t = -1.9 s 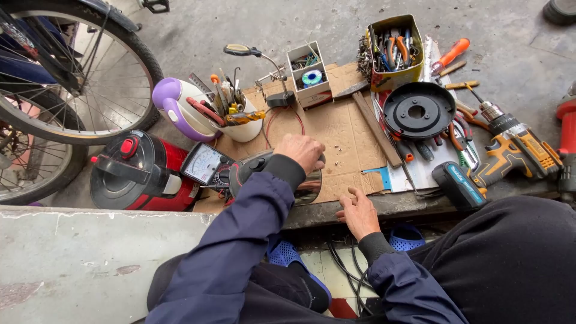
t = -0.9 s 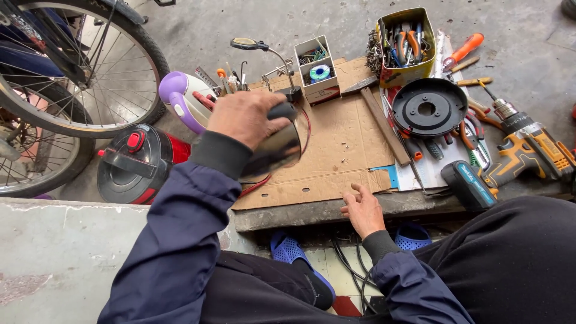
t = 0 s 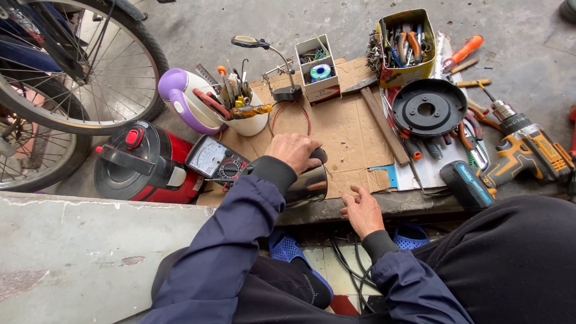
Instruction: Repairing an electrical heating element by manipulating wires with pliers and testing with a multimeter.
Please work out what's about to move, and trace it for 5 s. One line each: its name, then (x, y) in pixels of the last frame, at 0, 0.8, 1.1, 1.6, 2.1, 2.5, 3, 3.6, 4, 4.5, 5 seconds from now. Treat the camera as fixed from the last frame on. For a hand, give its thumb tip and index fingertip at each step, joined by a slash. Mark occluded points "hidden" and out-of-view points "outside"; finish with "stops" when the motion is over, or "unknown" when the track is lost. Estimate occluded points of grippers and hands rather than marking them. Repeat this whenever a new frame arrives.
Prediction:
stainless steel electric kettle: (297, 180) (302, 164) (306, 158) (305, 155) (299, 156) (303, 161) (309, 168) (309, 171) (309, 171) (298, 161) (300, 162)
left hand: (318, 163)/(313, 151) (283, 192)/(270, 173) (266, 172)/(274, 185) (275, 153)/(274, 170) (250, 164)/(268, 178) (258, 173)/(274, 187) (275, 176)/(287, 194) (283, 180)/(289, 198) (284, 180)/(290, 198) (256, 176)/(273, 189) (257, 178)/(275, 191)
right hand: (344, 196)/(351, 188) (330, 175)/(335, 159) (331, 174)/(341, 154) (318, 155)/(333, 145) (306, 156)/(327, 143) (316, 168)/(335, 153) (338, 179)/(346, 167) (346, 183)/(347, 175) (345, 183)/(346, 178) (311, 179)/(327, 155) (302, 185)/(324, 156)

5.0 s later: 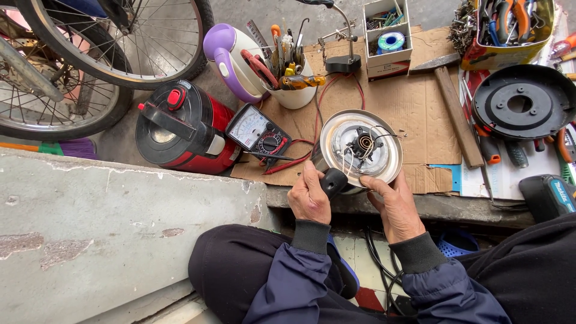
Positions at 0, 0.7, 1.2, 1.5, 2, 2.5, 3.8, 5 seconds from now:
stainless steel electric kettle: (358, 153) (360, 153) (359, 154) (358, 153) (361, 155) (360, 164) (360, 174) (360, 170)
left hand: (306, 165)/(323, 181) (310, 165)/(326, 181) (308, 165)/(324, 182) (307, 165)/(324, 183) (309, 169)/(326, 185) (320, 189)/(335, 205) (333, 205)/(342, 224) (351, 210)/(352, 221)
right hand: (358, 181)/(386, 149) (355, 180)/(385, 153) (391, 172)/(416, 145) (377, 168)/(382, 159) (376, 171)/(375, 170) (384, 176)/(379, 178) (388, 186)/(389, 191) (405, 180)/(397, 165)

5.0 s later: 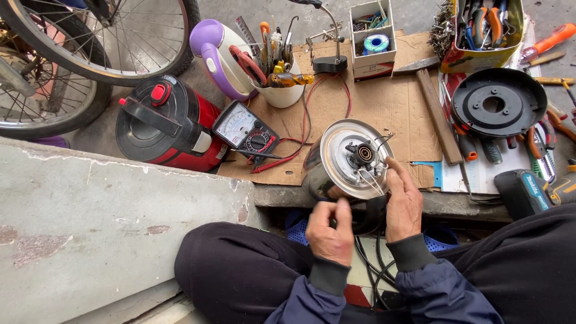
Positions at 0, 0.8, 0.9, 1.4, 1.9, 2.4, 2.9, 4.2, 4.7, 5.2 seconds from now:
stainless steel electric kettle: (349, 164) (350, 159) (348, 159) (346, 159) (346, 159) (347, 160) (343, 163) (328, 168) (313, 167) (332, 160)
left hand: (341, 203)/(341, 214) (330, 159)/(314, 131) (327, 159)/(312, 132) (326, 160)/(312, 134) (327, 160)/(313, 134) (329, 160)/(315, 134) (327, 162)/(312, 137) (294, 178)/(278, 156) (297, 202)/(261, 174) (325, 182)/(283, 139)
right hand: (392, 173)/(383, 160) (370, 170)/(373, 169) (368, 168)/(371, 169) (364, 166)/(369, 170) (368, 168)/(373, 174) (370, 171)/(382, 177) (365, 171)/(379, 178) (360, 191)/(380, 159) (371, 157)/(359, 137) (365, 121)/(346, 106)

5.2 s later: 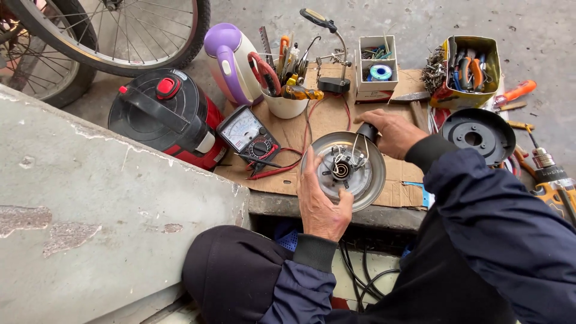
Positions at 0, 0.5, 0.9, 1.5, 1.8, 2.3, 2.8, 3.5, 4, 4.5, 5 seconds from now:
stainless steel electric kettle: (344, 171) (346, 163) (369, 161) (356, 152) (357, 148) (360, 150) (358, 153) (346, 147) (339, 149) (343, 150) (348, 150)
round black plastic kettle base cover: (477, 136) (477, 136) (477, 136) (494, 131) (502, 132) stops
left hand: (342, 191)/(309, 146) (352, 174)/(313, 143) (376, 169)/(331, 140) (355, 163)/(342, 140) (359, 158)/(343, 135) (362, 156)/(351, 136) (364, 157)/(346, 146) (349, 151)/(332, 136) (342, 152)/(324, 140) (347, 152)/(329, 136) (354, 152)/(336, 135)
right hand: (372, 139)/(355, 123) outside/(572, 185) (497, 264)/(493, 236) (452, 159)/(448, 144) (477, 160)/(473, 149) (477, 175)/(473, 169) (469, 175)/(471, 173) (464, 172)/(466, 174) stops

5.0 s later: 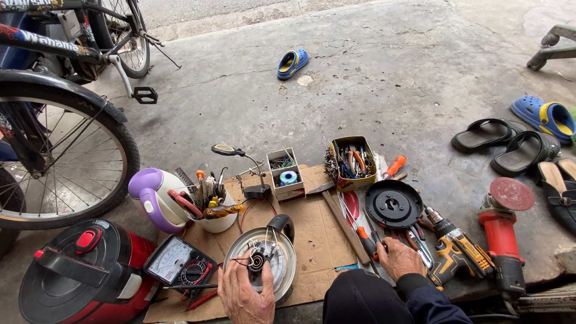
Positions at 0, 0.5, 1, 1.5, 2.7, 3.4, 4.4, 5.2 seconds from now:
stainless steel electric kettle: (261, 263) (261, 263) (261, 261) (261, 262) (262, 265) (251, 268) (242, 253) (256, 253)
orange-handled flat file: (202, 180) (202, 180) (202, 180) (202, 180) (202, 180) (202, 180) (202, 180) (185, 142)
left hand: (266, 264)/(248, 251) (267, 264)/(249, 249) (267, 265)/(249, 252) (266, 265)/(249, 253) (269, 265)/(252, 255) (256, 268)/(243, 258) (247, 249)/(235, 244) (262, 254)/(246, 244)
right hand: (378, 246)/(384, 249) (377, 247)/(382, 247) (382, 243)/(384, 247) (385, 242)/(382, 241) (315, 208)/(311, 182) (232, 212)/(224, 182) (184, 173)/(186, 165) (199, 131)/(192, 127)

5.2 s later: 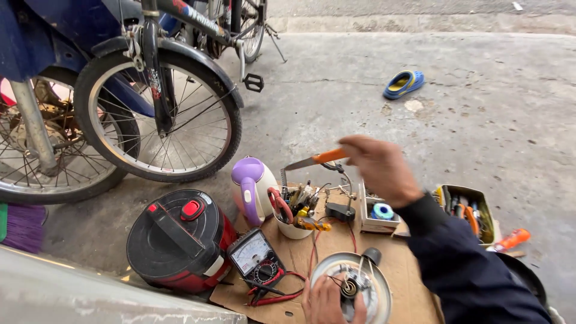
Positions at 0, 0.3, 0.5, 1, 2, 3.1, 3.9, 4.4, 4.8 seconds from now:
stainless steel electric kettle: (351, 290) (352, 297) (353, 300) (352, 297) (352, 314) (338, 305) outside stops
orange-handled flat file: (326, 157) (503, 203) (477, 247) (520, 267) outside outside outside outside outside
left hand: (358, 294)/(341, 275) (359, 297)/(341, 278) (360, 301)/(344, 282) (359, 299)/(342, 279) (359, 322)/(342, 304) (343, 310)/(322, 295) outside stops
right hand: (345, 151)/(336, 144) (564, 207)/(568, 192) (518, 242)/(513, 241) (539, 253)/(520, 249) outside outside outside outside outside

